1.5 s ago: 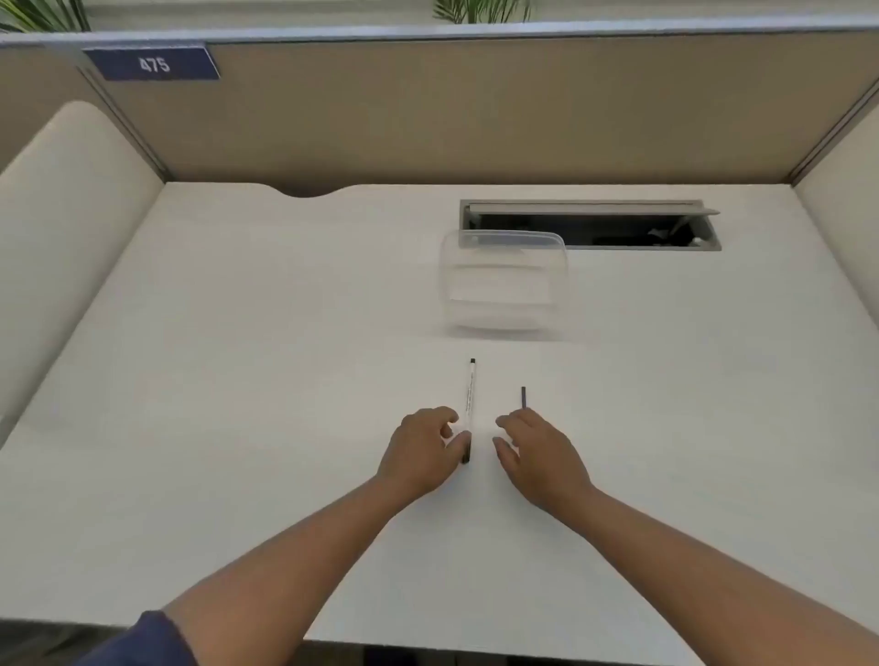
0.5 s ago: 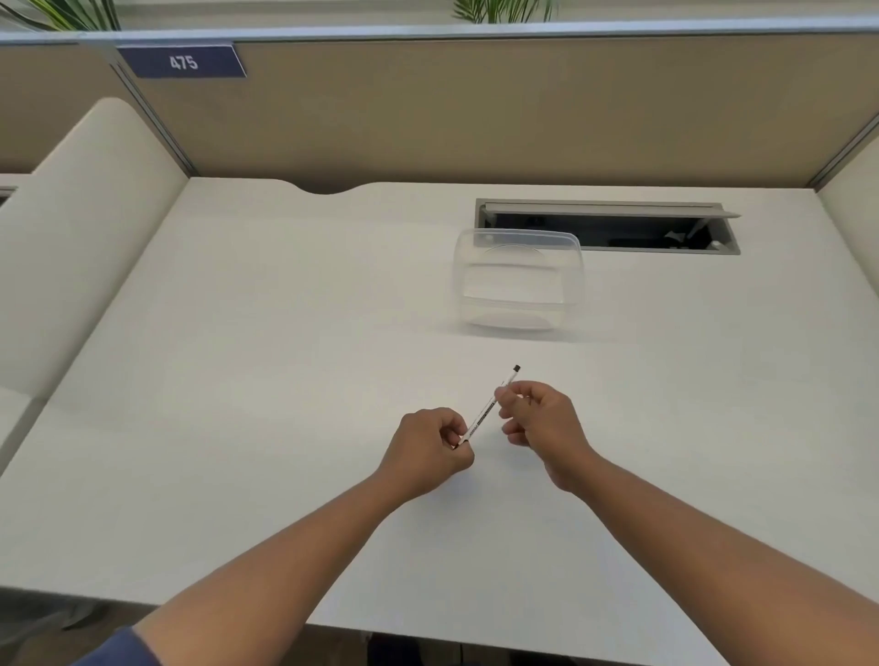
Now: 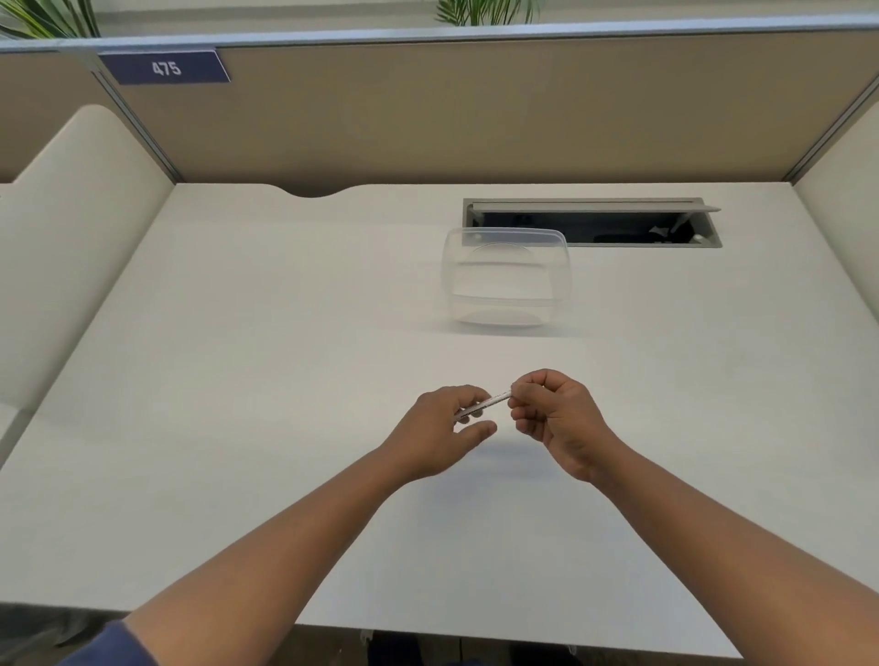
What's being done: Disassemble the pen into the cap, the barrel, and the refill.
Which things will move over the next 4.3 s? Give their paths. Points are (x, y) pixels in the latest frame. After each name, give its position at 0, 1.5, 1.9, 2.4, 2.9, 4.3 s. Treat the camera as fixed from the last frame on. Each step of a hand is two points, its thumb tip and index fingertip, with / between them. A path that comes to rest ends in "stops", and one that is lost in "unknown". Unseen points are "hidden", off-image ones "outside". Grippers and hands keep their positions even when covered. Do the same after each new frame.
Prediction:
white pen barrel with black end: (481, 405) (456, 397) (453, 399) (460, 394) stops
left hand: (491, 422)/(492, 411) (501, 415)/(495, 419) (504, 406)/(501, 417) (509, 405)/(504, 410) (508, 407)/(512, 420) (513, 406)/(515, 418)
right hand: (513, 393)/(516, 393) (516, 420)/(516, 434) (522, 407)/(531, 425) (519, 413)/(523, 441) (521, 410)/(544, 441) (526, 406)/(539, 440)

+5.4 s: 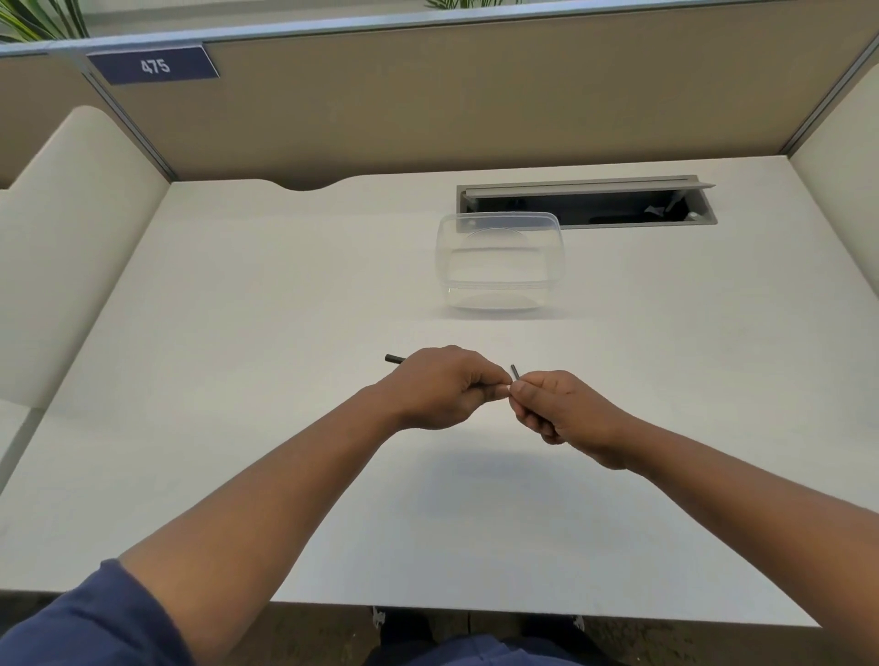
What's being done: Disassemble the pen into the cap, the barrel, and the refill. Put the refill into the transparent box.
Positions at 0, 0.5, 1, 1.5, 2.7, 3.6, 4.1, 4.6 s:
short black pen cap: hidden hidden hidden hidden (512, 391) (553, 377) (560, 378) (560, 379)
left hand: (504, 384)/(506, 396) (503, 389)/(506, 406) (502, 394)/(504, 408) (506, 395)/(507, 408) (500, 383)/(494, 396) stops
right hand: (514, 385)/(528, 418) (519, 393)/(522, 417) (517, 397)/(533, 428) (513, 394)/(515, 430) (519, 386)/(525, 410) (560, 391)/(560, 395) (565, 392)/(567, 396) (561, 391)/(567, 398)

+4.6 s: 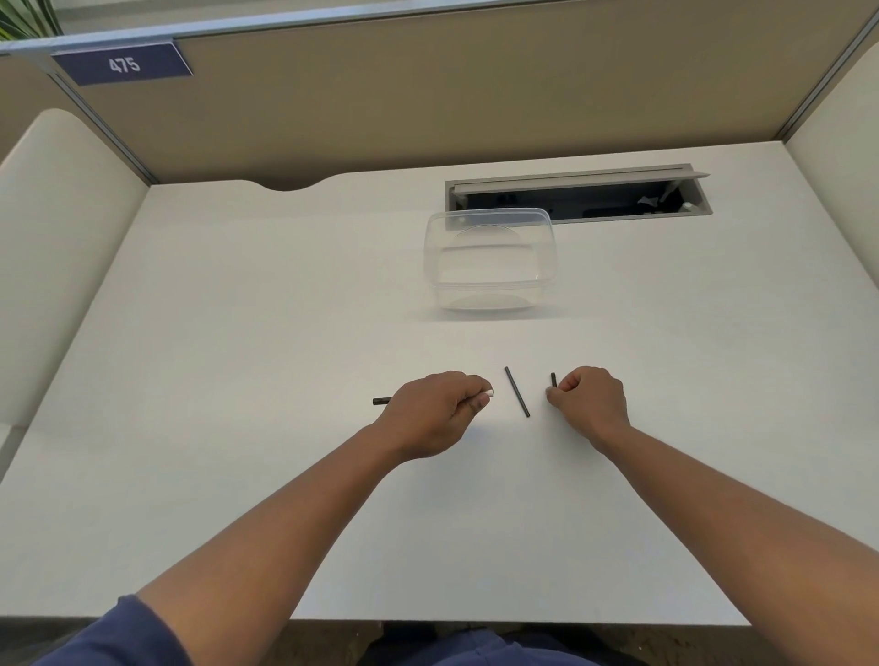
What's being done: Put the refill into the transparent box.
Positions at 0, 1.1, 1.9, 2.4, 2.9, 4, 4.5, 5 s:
white pen barrel with black end: (433, 397) (441, 388) (448, 367) (466, 369) (507, 360) (500, 370) (503, 369) (496, 362)
left hand: (481, 393)/(481, 406) (469, 386)/(475, 375) (435, 346)/(416, 338) (447, 340)/(436, 321) (452, 393)/(441, 359) (441, 390)/(438, 361) (441, 390)/(438, 361) (459, 396)/(471, 363)
right hand: (556, 394)/(562, 401) (497, 390)/(497, 390) (489, 394)/(497, 396) (480, 397)/(480, 394) (503, 390)/(506, 384) (495, 383)/(499, 385) (496, 381)/(501, 383) (494, 378)/(491, 368)

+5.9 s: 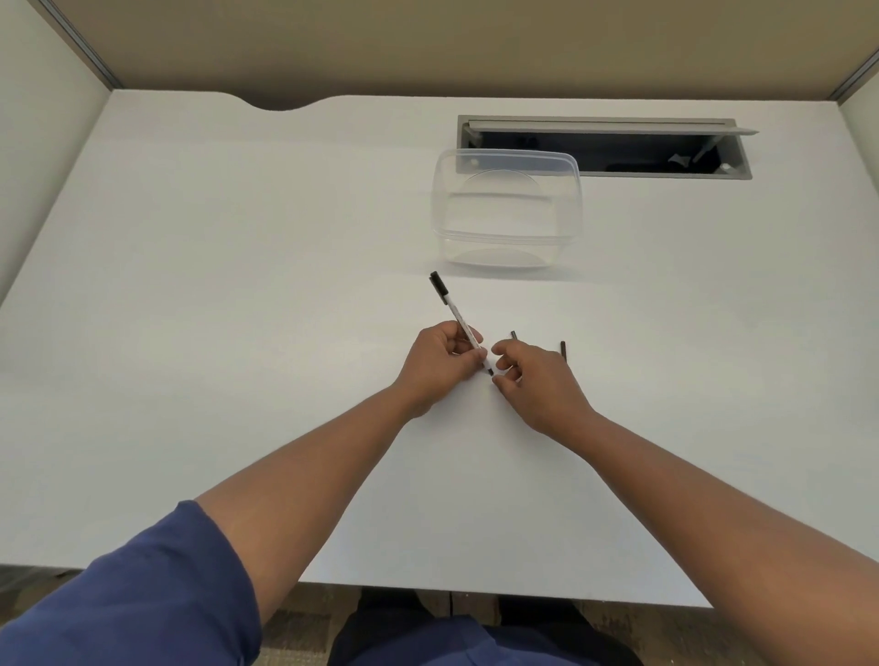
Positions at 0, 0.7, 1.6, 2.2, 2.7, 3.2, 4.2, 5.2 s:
white pen barrel with black end: (463, 323) (445, 330) (426, 351) (422, 354) (422, 344) (428, 321) (433, 314) (436, 322)
thin dark pen refill: hidden hidden (505, 363) (521, 350) (510, 277) (499, 201) (493, 226) (501, 233)
left hand: (481, 356)/(479, 345) (481, 351)/(472, 352) (439, 358)/(457, 350) (443, 357)/(453, 354) (432, 346)/(454, 340) (435, 326)/(461, 318) (439, 319)/(464, 309) (445, 322)/(472, 315)
right hand: (500, 376)/(492, 353) (489, 369)/(486, 366) (516, 365)/(509, 373) (532, 356)/(522, 352) (526, 278)/(514, 276) (520, 205)/(506, 212) (516, 228)/(504, 233) (532, 261)/(522, 252)

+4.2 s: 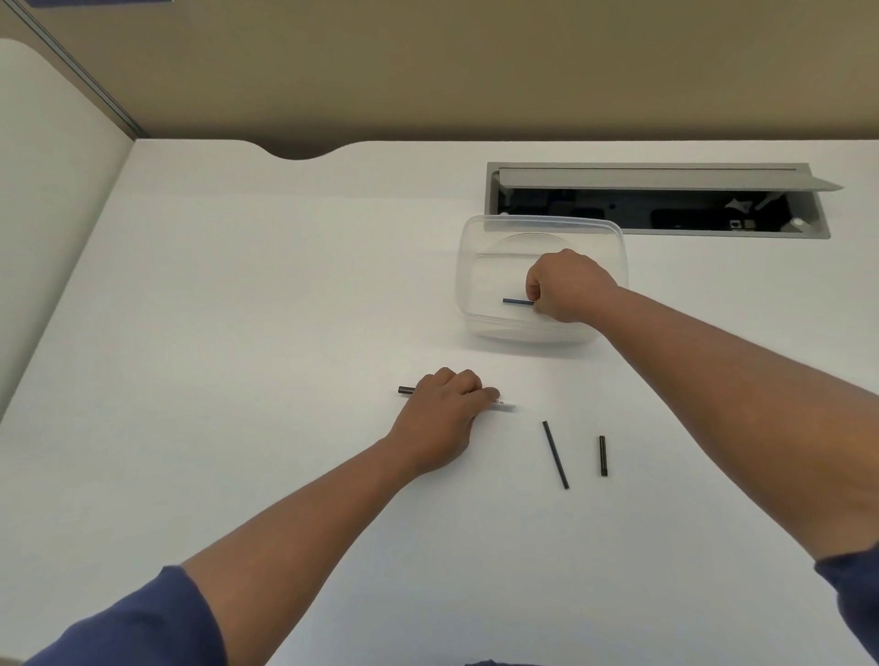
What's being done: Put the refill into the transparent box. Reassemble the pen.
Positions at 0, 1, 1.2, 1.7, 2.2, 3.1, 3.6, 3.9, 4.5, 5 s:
white pen barrel with black end: (456, 398) (460, 413) (457, 430) (455, 470) (458, 477) (459, 472) (455, 478) (463, 482) (479, 481) (485, 484)
thin dark pen refill: (556, 455) (556, 455) (556, 455) (560, 467) (544, 487) (555, 490) (556, 487) (550, 495) hidden hidden
left hand: (463, 405)/(491, 393) (470, 417)/(499, 404) (467, 433)/(498, 418) (459, 474)/(493, 460) (461, 485)/(491, 467) (464, 477)/(495, 461) (464, 482)/(496, 464) (473, 485)/(505, 468) (490, 483)/(516, 463) (494, 481)/(514, 474)
right hand: (550, 301)/(536, 305) (569, 359)/(558, 346) (577, 425)/(571, 420) (568, 487)/(577, 497) (571, 507)/(557, 500) (593, 499)/(576, 497) (584, 482)/(570, 474) (568, 484)/(571, 476) (556, 492)/(552, 479) (607, 471)/(607, 459)

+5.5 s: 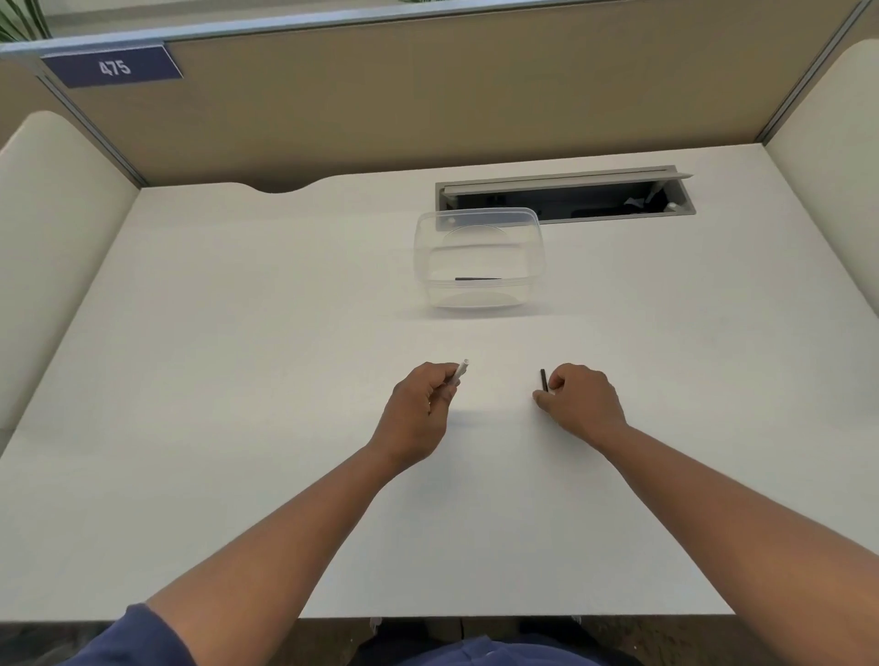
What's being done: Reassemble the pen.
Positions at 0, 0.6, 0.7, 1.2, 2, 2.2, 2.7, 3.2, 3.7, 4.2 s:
short black pen cap: (544, 380) (511, 365) (502, 359) (490, 370) (497, 379) (498, 386) (498, 389) hidden hidden hidden
left hand: (451, 382)/(464, 379) (451, 383)/(464, 377) (452, 383)/(465, 378) (451, 389)/(468, 378) (447, 396)/(468, 381) (457, 395)/(474, 382) (471, 392)/(482, 392) (475, 393)/(482, 400) (476, 391)/(478, 413) (473, 386)/(475, 405)
right hand: (545, 393)/(554, 396) (524, 380)/(525, 375) (517, 374)/(514, 367) (509, 376)/(502, 373) (515, 380)/(502, 381) (511, 383)/(501, 388) (506, 392)/(497, 393) (499, 384)/(501, 414) (504, 391)/(506, 401) (501, 383)/(499, 401)

